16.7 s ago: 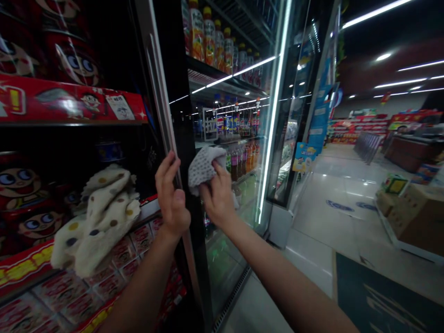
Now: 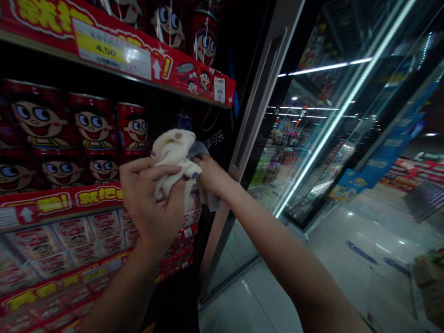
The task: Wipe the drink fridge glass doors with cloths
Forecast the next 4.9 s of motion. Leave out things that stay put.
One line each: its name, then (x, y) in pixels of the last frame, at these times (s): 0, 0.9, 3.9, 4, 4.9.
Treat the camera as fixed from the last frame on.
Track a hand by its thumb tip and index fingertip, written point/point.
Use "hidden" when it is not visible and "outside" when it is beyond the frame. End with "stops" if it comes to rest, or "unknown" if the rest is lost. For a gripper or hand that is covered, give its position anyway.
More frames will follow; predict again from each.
cream cloth with coloured polka dots: (175, 162) (267, 208) (306, 164) (249, 180) (237, 190)
left hand: (178, 175)/(176, 169) (243, 219)/(255, 196) (242, 187)/(245, 161) (241, 187)/(243, 162) (250, 192)/(246, 162)

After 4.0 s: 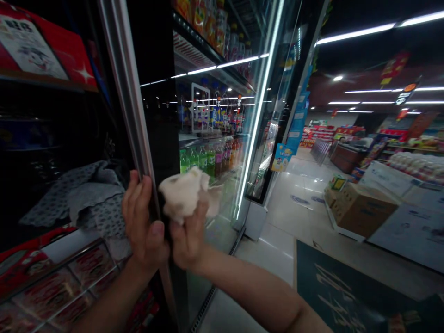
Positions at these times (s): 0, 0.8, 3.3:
cream cloth with coloured polka dots: (185, 192) (178, 208) (243, 178)
left hand: (157, 219)/(146, 182) (178, 218)/(147, 182) (175, 224)/(148, 183)
right hand: (185, 212)/(193, 187) (175, 226)/(185, 201) (235, 184)/(234, 178)

